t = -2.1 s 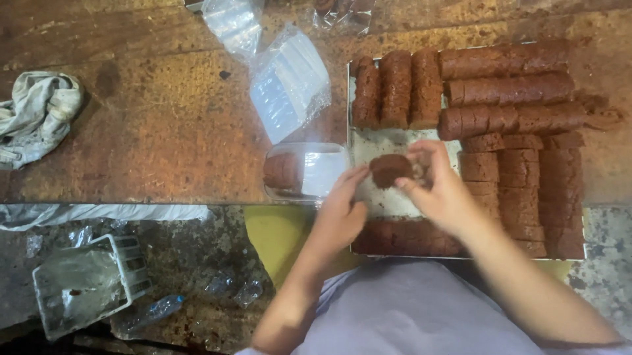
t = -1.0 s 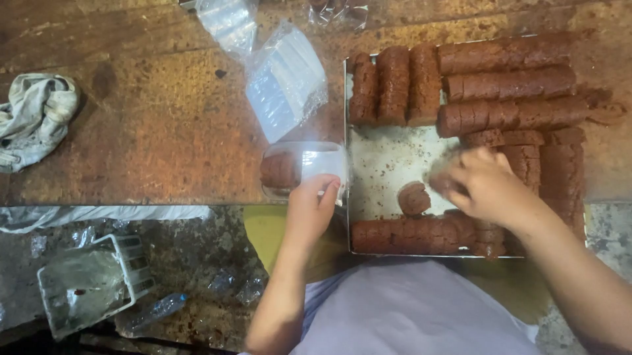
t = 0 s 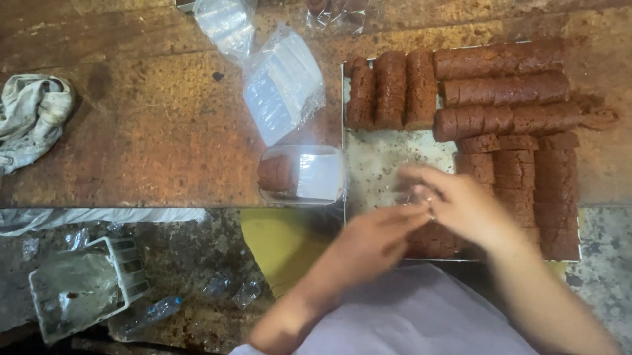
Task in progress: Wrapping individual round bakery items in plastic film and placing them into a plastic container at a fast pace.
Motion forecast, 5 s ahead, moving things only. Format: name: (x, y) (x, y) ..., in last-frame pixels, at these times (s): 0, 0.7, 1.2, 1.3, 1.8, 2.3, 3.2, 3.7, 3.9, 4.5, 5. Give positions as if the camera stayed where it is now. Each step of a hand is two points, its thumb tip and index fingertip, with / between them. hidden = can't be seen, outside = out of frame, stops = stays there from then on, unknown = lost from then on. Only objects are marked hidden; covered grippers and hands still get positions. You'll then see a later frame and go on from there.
round brown cake slice: hidden (419, 189) (388, 193) (390, 201) hidden hidden hidden hidden hidden hidden hidden
round brown cake slice: hidden hidden hidden hidden (459, 231) (449, 238) (407, 211) hidden hidden hidden hidden
round brown cake slice: hidden hidden hidden hidden hidden hidden hidden (447, 242) (432, 232) (394, 205) (397, 201)
clear plastic wrapper: hidden (319, 181) (377, 175) (369, 163) hidden hidden hidden hidden hidden hidden hidden
clear plastic wrapper: hidden hidden hidden hidden hidden (327, 180) (394, 184) hidden hidden hidden hidden
clear plastic wrapper: hidden hidden hidden hidden hidden hidden hidden hidden (325, 177) (385, 199) (391, 198)
left hand: (400, 230)/(424, 211) (329, 186)/(331, 180) (371, 195)/(379, 171) (376, 202)/(383, 180) (329, 184)/(331, 176) (335, 180)/(333, 188) (396, 211)/(404, 193) (336, 185)/(339, 181) (333, 188)/(330, 198) (377, 212)/(393, 183) (405, 235)/(427, 212)
right hand: (416, 179)/(412, 152) (414, 204)/(422, 188) (386, 211)/(381, 182) (393, 211)/(391, 171) (480, 187)/(444, 152) (503, 248)/(447, 221) (409, 228)/(402, 193) (496, 197)/(493, 151) (465, 240)/(417, 189) (404, 223)/(419, 208) (423, 209)/(448, 153)

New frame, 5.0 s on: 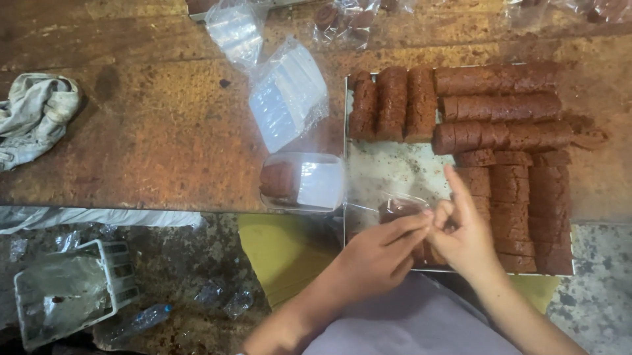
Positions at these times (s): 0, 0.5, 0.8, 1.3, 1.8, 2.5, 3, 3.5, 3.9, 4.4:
round brown cake slice: hidden (438, 247) (435, 250) (417, 200) (394, 205) hidden hidden hidden hidden hidden
left hand: (406, 244)/(428, 222) (338, 188)/(344, 182) (339, 193)/(335, 188) (337, 188)/(337, 185) (383, 221)/(395, 186) (300, 233)/(296, 226) unknown
right hand: (423, 221)/(448, 167) (511, 205)/(554, 159) (457, 265)/(424, 235) (435, 212)/(447, 190) (397, 225)/(404, 213) (465, 193)/(495, 149) (423, 222)/(432, 185) (410, 222)/(407, 201) (409, 218)/(400, 209) (432, 272)/(412, 226)

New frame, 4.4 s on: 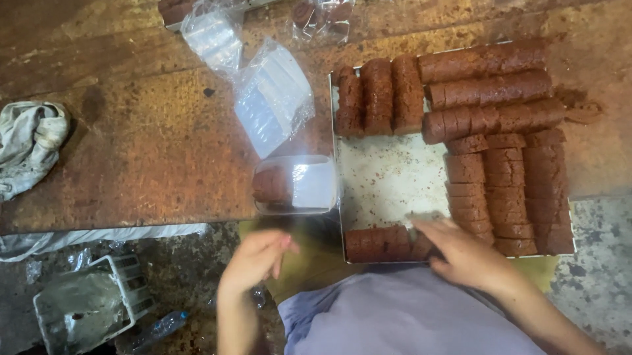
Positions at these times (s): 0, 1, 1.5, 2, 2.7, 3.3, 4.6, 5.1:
round brown cake slice: (419, 244) (418, 205) (391, 196) hidden hidden hidden hidden hidden
round brown cake slice: hidden hidden hidden (402, 241) (395, 218) hidden hidden hidden
round brown cake slice: hidden hidden hidden hidden hidden (387, 243) (404, 209) hidden
left hand: (287, 234)/(294, 248) (352, 216)/(366, 185) (396, 226)/(398, 199) (333, 196)/(326, 192) (385, 224)/(396, 193) (345, 196)/(346, 192) (399, 240)/(409, 227) (322, 192)/(320, 187)
right hand: (430, 263)/(407, 219) (422, 221)/(447, 201) (411, 225)/(408, 185) (434, 209)/(412, 179) (396, 231)/(402, 222) (462, 188)/(482, 147) (415, 213)/(407, 194) (392, 245)/(372, 218)

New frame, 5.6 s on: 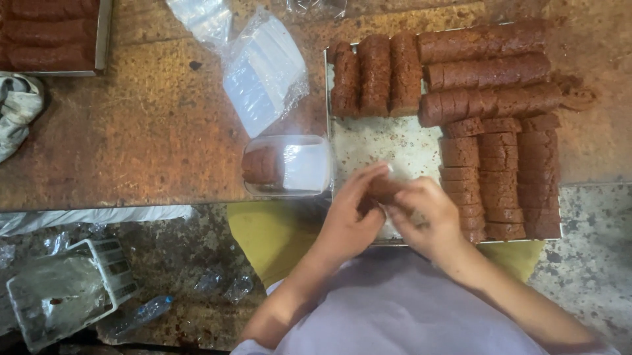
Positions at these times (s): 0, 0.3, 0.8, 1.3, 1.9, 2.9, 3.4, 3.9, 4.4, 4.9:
round brown cake slice: hidden hidden (359, 225) (368, 226) (381, 193) hidden hidden hidden hidden hidden
round brown cake slice: hidden hidden (343, 228) (343, 228) (343, 228) (343, 228) (372, 186) (372, 194) hidden hidden
round brown cake slice: hidden hidden hidden hidden hidden hidden hidden hidden (370, 112) (371, 136)
clear plastic wrapper: (381, 180) (362, 169) hidden hidden hidden hidden hidden hidden hidden hidden
left hand: (373, 205)/(382, 167) (377, 198)/(382, 173) (337, 186)/(338, 181) (310, 178)/(312, 172) (365, 197)/(374, 173) (326, 182)/(322, 180) (336, 202)/(346, 171) (366, 198)/(366, 174) (323, 181)/(322, 179) (317, 190)/(327, 164)
right hand: (392, 209)/(402, 193) (386, 216)/(388, 172) (447, 177)/(437, 150) (374, 229)/(369, 208) (380, 215)/(372, 184) (408, 176)/(395, 142) (378, 199)/(391, 169) (379, 212)/(374, 177) (435, 125)/(429, 94) (371, 149)/(377, 121)

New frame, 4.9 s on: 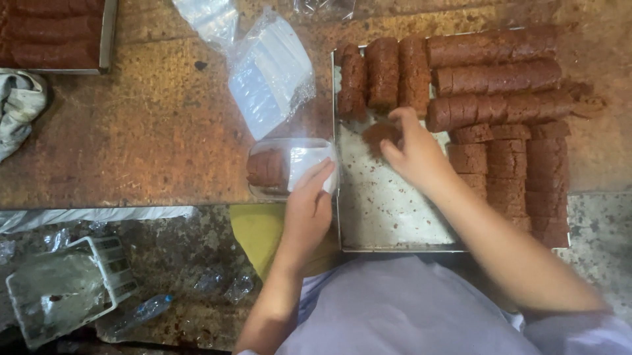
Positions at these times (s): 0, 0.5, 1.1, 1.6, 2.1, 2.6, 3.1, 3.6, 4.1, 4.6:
round brown cake slice: (381, 137) (380, 184) hidden hidden hidden hidden hidden hidden hidden hidden
round brown cake slice: hidden hidden (412, 116) (389, 137) (385, 174) hidden hidden hidden hidden hidden
round brown cake slice: hidden hidden hidden hidden hidden hidden (355, 148) (374, 169) hidden hidden
clear plastic wrapper: hidden hidden (317, 172) (331, 166) (373, 168) hidden hidden hidden hidden hidden
clear plastic wrapper: hidden hidden hidden hidden hidden (314, 172) (320, 165) (363, 170) hidden hidden
left hand: (326, 191)/(336, 165) (363, 199)/(368, 172) (340, 182)/(330, 182) (335, 184)/(343, 160) (373, 198)/(385, 175) (335, 187)/(331, 184) (329, 193)/(332, 159) (370, 209)/(385, 189) (295, 231)/(299, 206) (295, 220)/(298, 203)
right hand: (381, 150)/(387, 122) (374, 201)/(373, 165) (414, 127)/(420, 112) (394, 145)/(404, 114) (377, 191)/(376, 141) (377, 121)/(364, 96) (358, 153)/(365, 130) (393, 178)/(371, 155) (350, 124)/(326, 46) (347, 145)/(345, 115)

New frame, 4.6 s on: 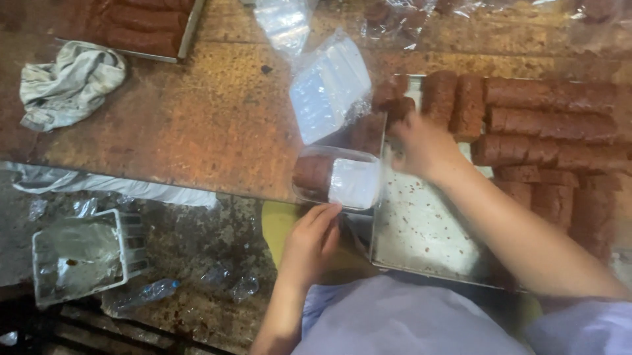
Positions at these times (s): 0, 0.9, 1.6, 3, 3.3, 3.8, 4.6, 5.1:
round brown cake slice: hidden hidden (422, 194) (428, 209) (444, 202) (434, 219) hidden hidden
round brown cake slice: hidden hidden hidden hidden hidden hidden (461, 217) (430, 201)
clear plastic wrapper: hidden hidden hidden hidden hidden hidden (384, 201) (416, 191)
left hand: (335, 226)/(341, 211) (357, 200)/(346, 203) (372, 199)/(377, 189) (372, 200)/(375, 193) (384, 208)/(395, 187) (427, 231)/(435, 214) (389, 207)/(398, 197) (440, 232)/(451, 216)
right hand: (393, 165)/(395, 138) (367, 124)/(370, 89) (435, 180)/(435, 161) (421, 217)/(435, 203) (441, 215)/(461, 196) (440, 241)/(436, 200) (455, 235)/(465, 195) (439, 221)/(455, 173)

